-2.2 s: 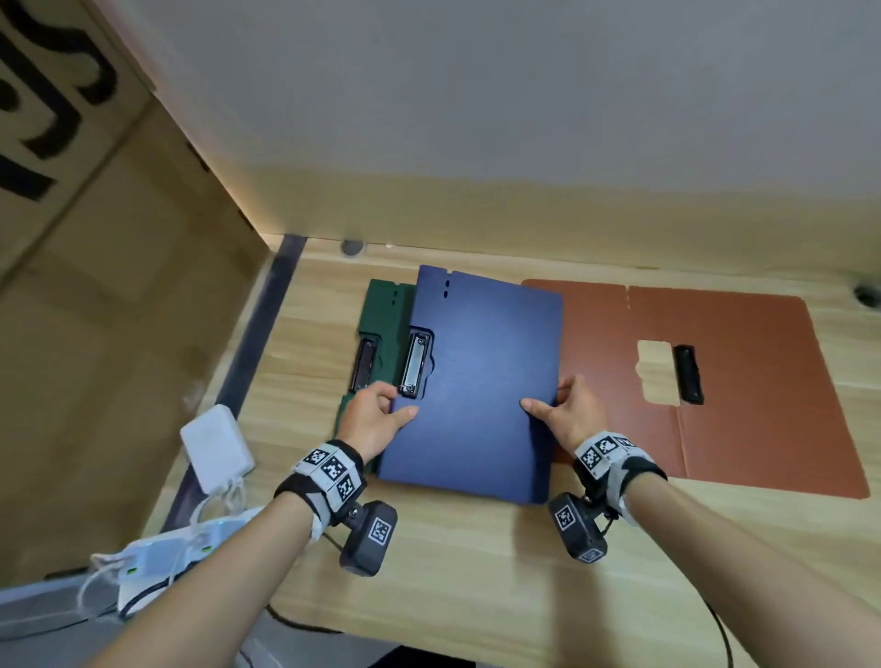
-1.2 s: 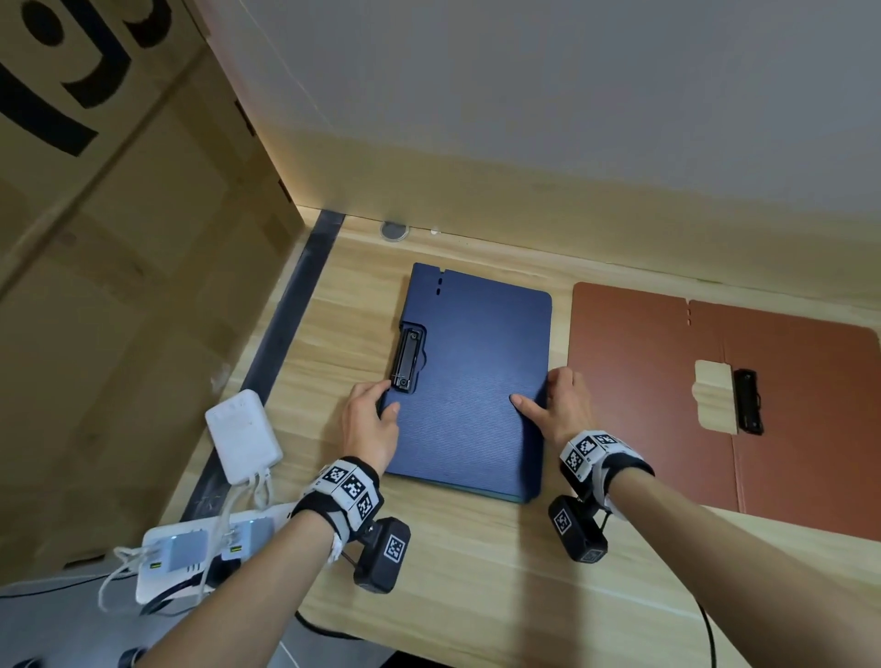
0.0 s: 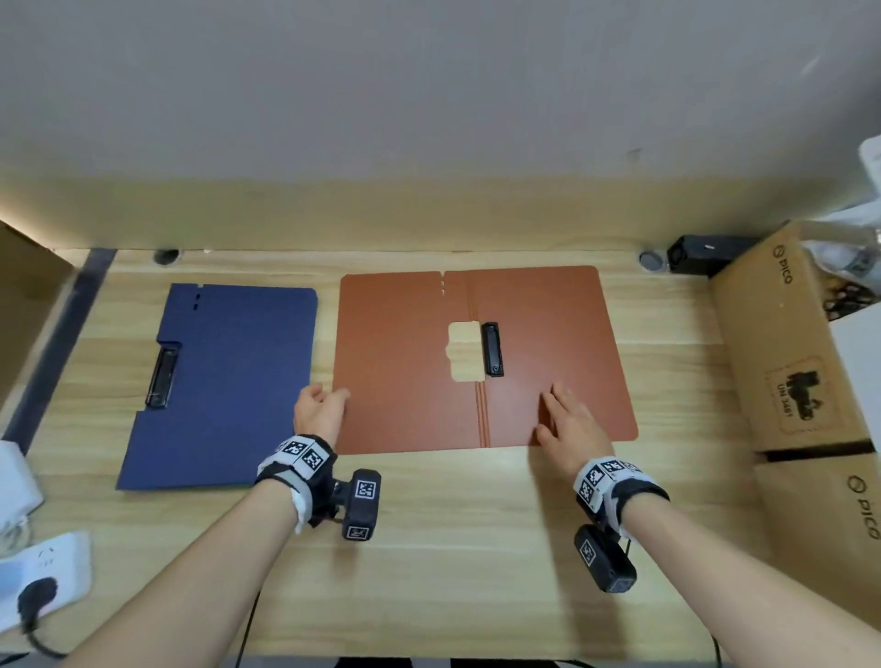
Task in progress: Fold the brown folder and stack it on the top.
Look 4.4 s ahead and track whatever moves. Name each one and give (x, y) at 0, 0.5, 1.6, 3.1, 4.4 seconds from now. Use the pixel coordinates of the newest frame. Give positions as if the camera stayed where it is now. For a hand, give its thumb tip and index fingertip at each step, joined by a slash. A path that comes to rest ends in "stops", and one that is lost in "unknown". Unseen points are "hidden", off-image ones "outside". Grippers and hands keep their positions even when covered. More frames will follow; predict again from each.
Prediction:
blue folder: (227, 384) (227, 384) (227, 384) (227, 384) (155, 311)
brown folder: (480, 358) (451, 377) (477, 407) (254, 376) (244, 388)
left hand: (350, 394)/(326, 385) (318, 414)/(314, 397) (438, 436)/(446, 429) (166, 415)/(152, 398) (180, 357)/(172, 361)
right hand: (539, 423)/(547, 386) (512, 450)/(516, 416) (537, 412)/(539, 400) (293, 405)/(327, 375) (279, 413)/(309, 388)

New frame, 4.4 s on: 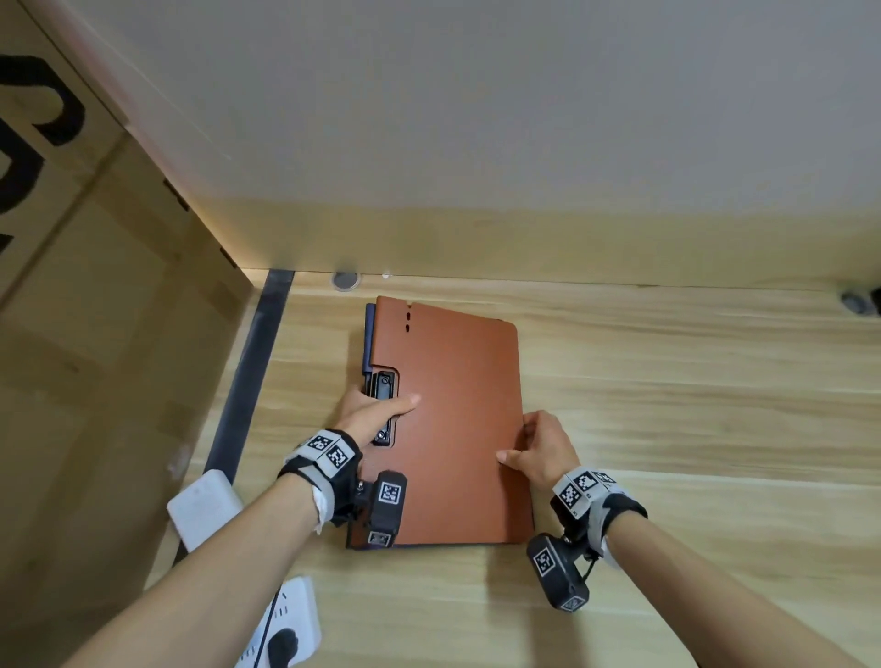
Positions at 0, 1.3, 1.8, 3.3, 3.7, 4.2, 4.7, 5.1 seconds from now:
blue folder: (369, 339) (738, 404) (786, 435) (724, 437) (700, 435) hidden hidden hidden
brown folder: (447, 423) (660, 454) (668, 476) (639, 465) (627, 457) (559, 394) (373, 366) (344, 355)
green folder: hidden (661, 351) (682, 370) (646, 377) (634, 372) hidden hidden hidden
left hand: (427, 392)/(373, 390) (592, 326)/(569, 309) (546, 342)/(535, 308) (592, 449)/(515, 347) (548, 487)/(518, 425) (489, 404)/(472, 360) (314, 337)/(306, 334) (286, 328)/(285, 328)
right hand: (495, 453)/(519, 426) (700, 451)/(713, 402) (827, 367)/(798, 376) (696, 468)/(708, 430) (698, 468)/(717, 446) (627, 406)/(629, 377) (424, 351)/(431, 349) (385, 336)/(407, 351)

